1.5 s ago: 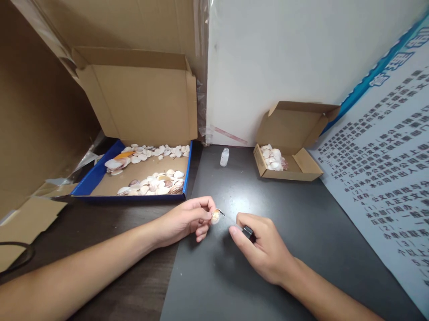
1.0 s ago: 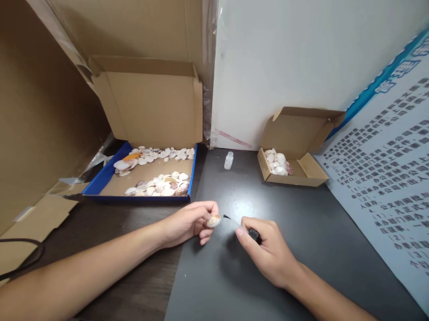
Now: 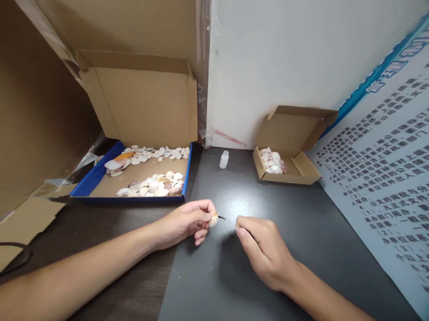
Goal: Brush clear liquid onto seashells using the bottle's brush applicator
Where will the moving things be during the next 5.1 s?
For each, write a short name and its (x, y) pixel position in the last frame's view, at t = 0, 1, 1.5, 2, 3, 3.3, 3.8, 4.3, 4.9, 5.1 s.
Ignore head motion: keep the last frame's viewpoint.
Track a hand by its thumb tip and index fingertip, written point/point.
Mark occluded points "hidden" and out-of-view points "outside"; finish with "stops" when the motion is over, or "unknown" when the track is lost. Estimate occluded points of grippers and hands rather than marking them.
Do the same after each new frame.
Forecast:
brush applicator with black cap: (235, 226) (233, 225) (235, 229) (234, 230) (233, 233) (229, 233) (232, 228) (228, 234) (227, 242) (233, 235)
left hand: (215, 220)/(209, 220) (215, 224)/(211, 222) (216, 223)/(212, 220) (217, 223)/(211, 220) (217, 226)/(211, 223) (215, 220)/(209, 216) (213, 214)/(208, 214) (213, 212)/(208, 211) (214, 217)/(209, 215) (215, 218)/(209, 217)
right hand: (237, 231)/(249, 246) (234, 228)/(247, 244) (233, 232)/(246, 248) (232, 232)/(245, 247) (227, 241)/(239, 249) (224, 240)/(232, 247) (227, 234)/(233, 243) (223, 245)/(225, 248) (218, 255)/(235, 260) (223, 243)/(243, 254)

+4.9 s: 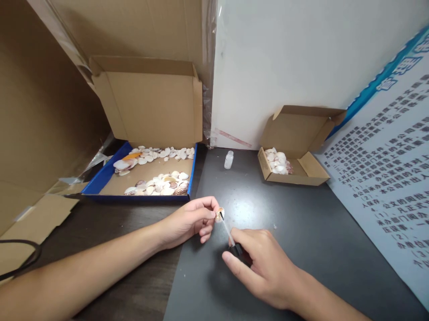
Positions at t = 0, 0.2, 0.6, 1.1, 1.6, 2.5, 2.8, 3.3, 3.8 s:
brush applicator with black cap: (233, 242) (238, 235) (239, 236) (235, 243) (235, 243) (243, 237) (240, 236) stops
right hand: (224, 254)/(241, 260) (229, 242)/(249, 254) (231, 242)/(250, 254) (228, 253)/(247, 260) (230, 251)/(247, 258) (235, 245)/(254, 253) (235, 245)/(253, 253) (239, 237)/(248, 247) (235, 240)/(248, 249)

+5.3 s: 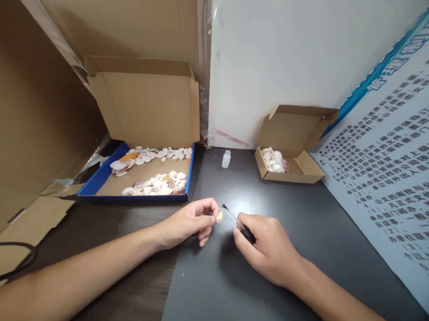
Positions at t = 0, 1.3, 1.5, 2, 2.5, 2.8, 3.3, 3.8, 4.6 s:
brush applicator with black cap: (241, 226) (239, 226) (239, 226) (237, 235) (237, 229) (237, 231) (237, 232) (237, 235) (237, 238)
left hand: (223, 221)/(215, 219) (217, 219)/(213, 215) (216, 216)/(212, 213) (215, 214)/(209, 213) stops

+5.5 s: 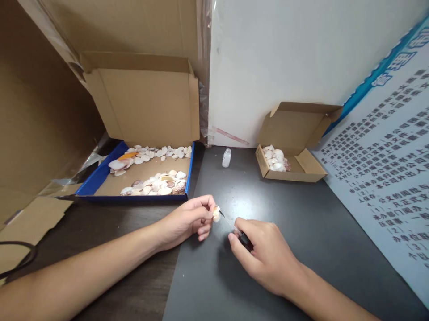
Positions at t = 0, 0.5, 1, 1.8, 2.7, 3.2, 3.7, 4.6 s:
right hand: (232, 237)/(247, 247) (228, 243)/(244, 250) (233, 230)/(246, 242) (231, 238)/(239, 250) (237, 248)/(237, 248) (241, 248)/(243, 247) (239, 256)/(243, 253) (240, 253)/(240, 249)

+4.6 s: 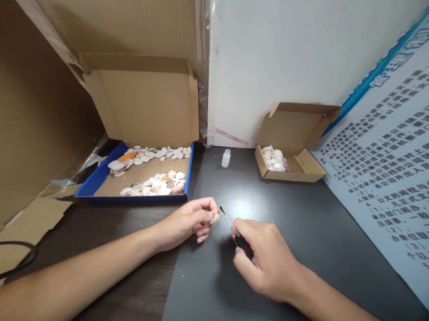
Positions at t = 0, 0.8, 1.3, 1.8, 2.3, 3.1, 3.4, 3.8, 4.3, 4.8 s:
brush applicator with black cap: (236, 235) (233, 234) (235, 236) (242, 235) (236, 223) (236, 233) (241, 229) (238, 237) (238, 235) (237, 232)
right hand: (239, 254)/(239, 249) (237, 248)/(239, 247) (237, 251)/(245, 251) (246, 256)/(250, 254) (236, 234)/(238, 238) (238, 245)/(243, 248) (240, 239)/(245, 243) (240, 248)/(244, 249) (237, 244)/(242, 248) (236, 243)/(240, 248)

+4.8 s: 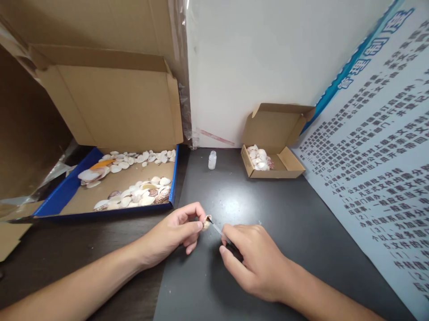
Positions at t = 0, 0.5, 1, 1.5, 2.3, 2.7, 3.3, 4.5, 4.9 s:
brush applicator with black cap: (225, 237) (230, 232) (226, 238) (225, 241) (224, 246) (224, 245) (227, 236) stops
left hand: (209, 224)/(201, 226) (211, 224)/(202, 227) (211, 224)/(202, 228) (211, 225)/(203, 227) (210, 229)/(205, 228) (212, 231)/(205, 229) (212, 228)/(204, 227) (213, 234)/(207, 236) (215, 234)/(207, 234)
right hand: (224, 249)/(229, 253) (227, 239)/(232, 245) (224, 246)/(232, 252) (222, 249)/(229, 256) (220, 253)/(229, 262) (220, 257)/(227, 262) (222, 237)/(240, 251) (225, 237)/(232, 246) (225, 238)/(230, 245)

